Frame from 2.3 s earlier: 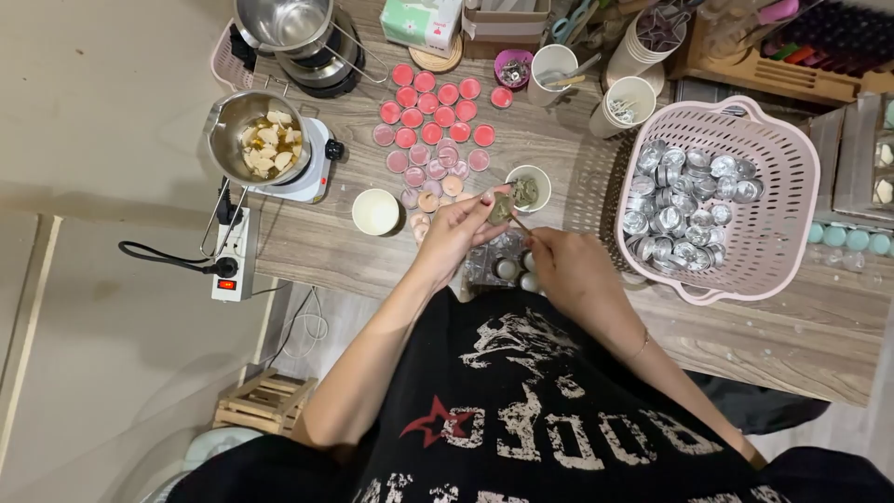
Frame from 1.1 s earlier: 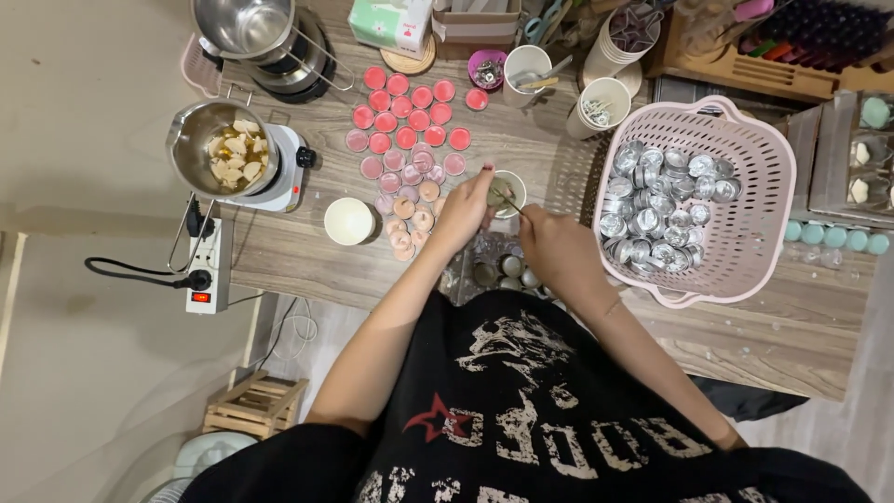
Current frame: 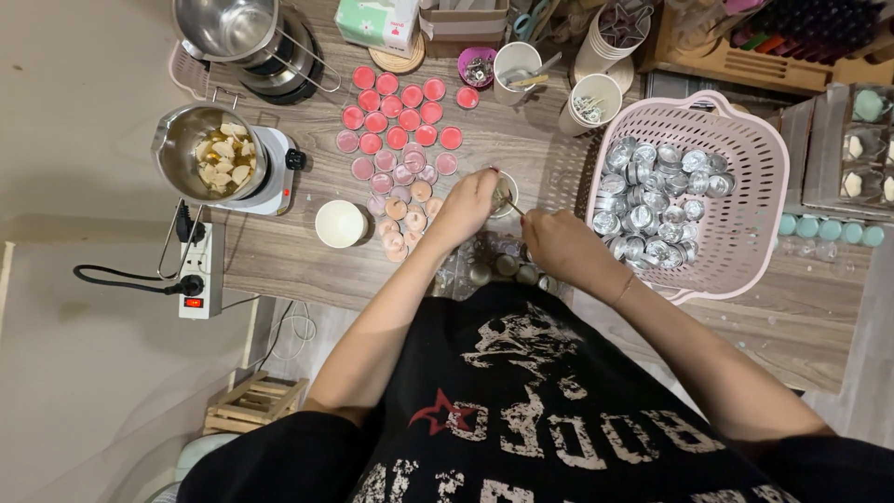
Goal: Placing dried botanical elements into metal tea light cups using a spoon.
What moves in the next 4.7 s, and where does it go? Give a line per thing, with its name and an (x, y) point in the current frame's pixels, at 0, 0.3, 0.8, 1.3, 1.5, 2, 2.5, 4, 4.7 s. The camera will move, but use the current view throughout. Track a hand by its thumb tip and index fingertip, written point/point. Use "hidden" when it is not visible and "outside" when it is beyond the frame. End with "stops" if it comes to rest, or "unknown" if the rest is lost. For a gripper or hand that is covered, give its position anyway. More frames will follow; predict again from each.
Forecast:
small gold spoon: (515, 207) (514, 203) (512, 208) (512, 210) (514, 201) (524, 192) (506, 205) (525, 189) (508, 174)
clear plastic tea light cup: (499, 190) (499, 186) (496, 189) (497, 193) (495, 189) (479, 185) (488, 189) (478, 178) (487, 177)
left hand: (493, 172)/(497, 182) (490, 167)/(496, 174) (489, 172)/(495, 189) (491, 184)/(493, 185) (492, 174)/(494, 179) (461, 166)/(483, 184) (478, 172)/(498, 192) (469, 154)/(479, 170) (484, 161)/(484, 166)
right hand: (525, 223)/(534, 241) (524, 216)/(534, 240) (524, 216)/(535, 239) (525, 220)/(534, 236) (527, 209)/(536, 228) (534, 202)/(534, 220) (515, 217)/(517, 221) (536, 194)/(534, 190) (528, 186)/(524, 179)

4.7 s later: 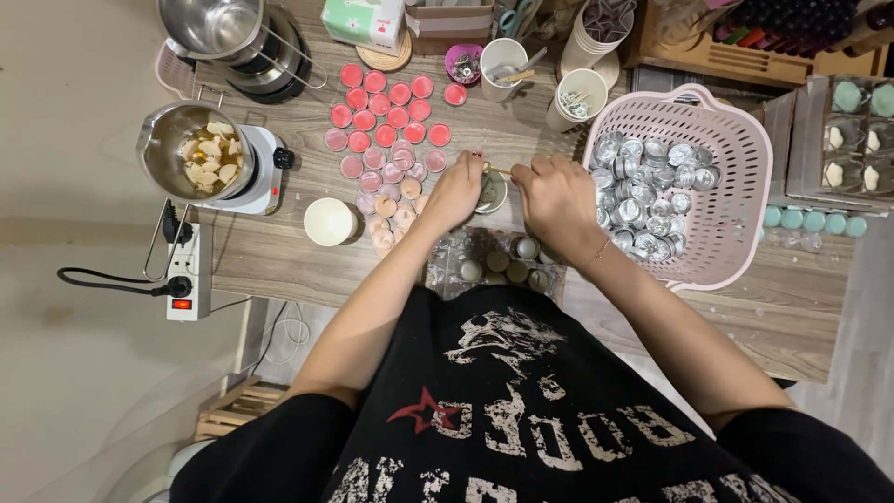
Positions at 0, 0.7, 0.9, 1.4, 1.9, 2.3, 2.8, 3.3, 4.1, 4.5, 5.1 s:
small gold spoon: (500, 170) (500, 172) (498, 178) (506, 169) (504, 166) (505, 172) (509, 180) (504, 187) (495, 189) stops
left hand: (477, 158)/(478, 164) (477, 154)/(479, 183) (481, 161)/(476, 188) (483, 152)/(487, 183) (478, 151)/(482, 174) (473, 154)/(478, 169) (467, 153)/(500, 159) (474, 151)/(500, 151) (468, 154)/(492, 161) stops
right hand: (520, 182)/(516, 175) (521, 186)/(515, 170) (516, 190)/(510, 172) (527, 181)/(528, 174) (525, 182)/(524, 175) (521, 180)/(520, 181) (517, 190)/(515, 203) (512, 194)/(510, 208) (499, 202)/(498, 206) stops

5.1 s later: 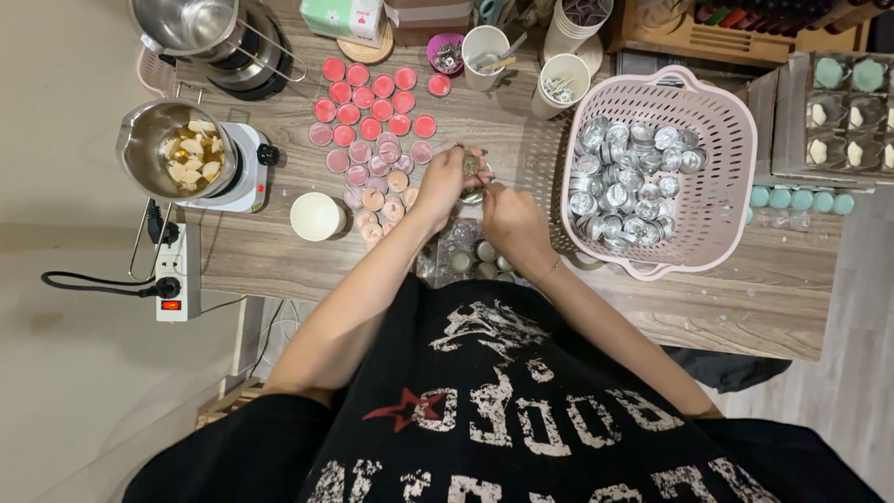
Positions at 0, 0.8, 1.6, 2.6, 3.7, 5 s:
left hand: (459, 147)/(480, 157) (456, 141)/(482, 144) (467, 144)/(485, 152) (458, 142)/(481, 146) (467, 150)/(478, 154) (477, 151)/(477, 134)
right hand: (485, 192)/(487, 197) (490, 188)/(495, 189) (490, 186)/(493, 193) (483, 186)/(484, 179) (503, 183)/(498, 160) (511, 193)/(507, 183)

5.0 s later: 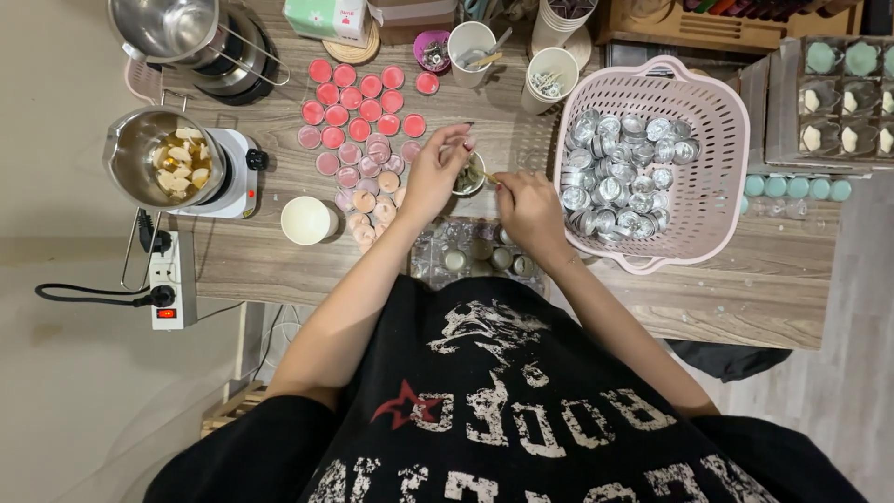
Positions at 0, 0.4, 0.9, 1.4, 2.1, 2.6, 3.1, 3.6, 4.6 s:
small gold spoon: (485, 175) (492, 179) (493, 180) (478, 172) (478, 184) (498, 203) (498, 184) (610, 214) (690, 238)
clear plastic tea light cup: (455, 151) (447, 144) (432, 158) (445, 153) (449, 157) (434, 165) (506, 186) (589, 173) (643, 242)
left hand: (467, 147)/(467, 130) (454, 144)/(453, 126) (422, 144)/(445, 134) (445, 157)/(449, 129) (455, 153)/(466, 139) (413, 153)/(431, 139) (470, 209)/(483, 191) (477, 221)/(477, 200) (480, 227)/(477, 199)
right hand: (503, 188)/(499, 178) (510, 194)/(502, 181) (510, 196)/(505, 186) (496, 191)/(480, 194) (496, 199)/(488, 187) (506, 207)/(497, 188) (503, 202)/(504, 198) (600, 202)/(604, 194) (681, 250)/(688, 250)

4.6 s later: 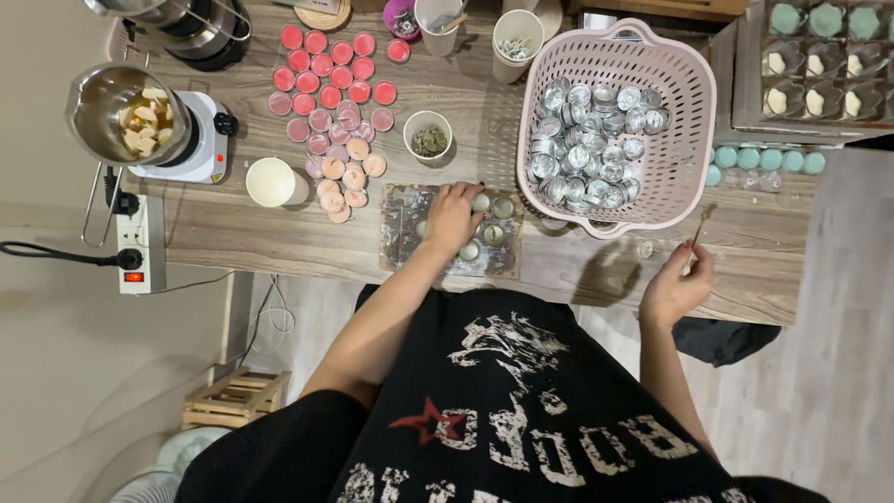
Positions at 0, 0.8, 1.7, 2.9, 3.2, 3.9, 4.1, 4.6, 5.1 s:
small gold spoon: (697, 235) (564, 227) (491, 186) (485, 189) (486, 185) (482, 175) (484, 169) (483, 173) (486, 164)
clear plastic tea light cup: (481, 203) (506, 195) (468, 168) (469, 173) (470, 172) (469, 159) (470, 150) (472, 160) (471, 148)
left hand: (481, 214)/(480, 184) (510, 210)/(510, 180) (450, 154)/(478, 146) (462, 156)/(483, 157) (462, 154)/(485, 158) (457, 146)/(481, 144) (453, 141)/(478, 137) (460, 148)/(482, 147) (459, 134)/(480, 135)
right hand: (687, 247)/(694, 247) (583, 233)/(574, 229) (506, 203)/(502, 203) (496, 197)/(495, 211) (495, 193)/(499, 208) (486, 191)/(490, 200) (488, 191)/(489, 196) (491, 183)/(493, 193) (495, 176)/(493, 182)

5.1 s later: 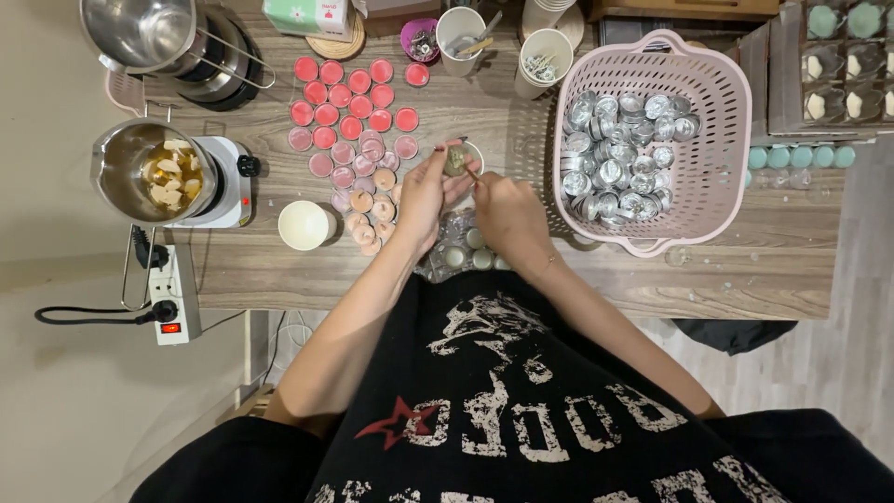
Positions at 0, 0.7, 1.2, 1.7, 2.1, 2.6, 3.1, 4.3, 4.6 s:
small gold spoon: (471, 173) (479, 167) (480, 156) (487, 165) (465, 158) (476, 162) (487, 173) (473, 163) (476, 161)
clear plastic tea light cup: (455, 159) (461, 160) (454, 153) (442, 157) (449, 160) (452, 153) (436, 154) (450, 142) (450, 143)
left hand: (442, 148)/(463, 146) (448, 144)/(469, 153) (452, 140)/(466, 135) (430, 142)/(445, 133) (436, 145)/(455, 139) (457, 151)/(460, 134) (417, 146)/(437, 134) (442, 154)/(448, 123) (444, 152)/(449, 121)
right hand: (480, 183)/(480, 189) (495, 173)/(490, 192) (496, 168)/(492, 168) (506, 184)/(500, 169) (482, 173)/(475, 158) (488, 170)/(486, 159) (505, 188)/(499, 177) (491, 182)/(475, 181) (499, 183)/(481, 175)

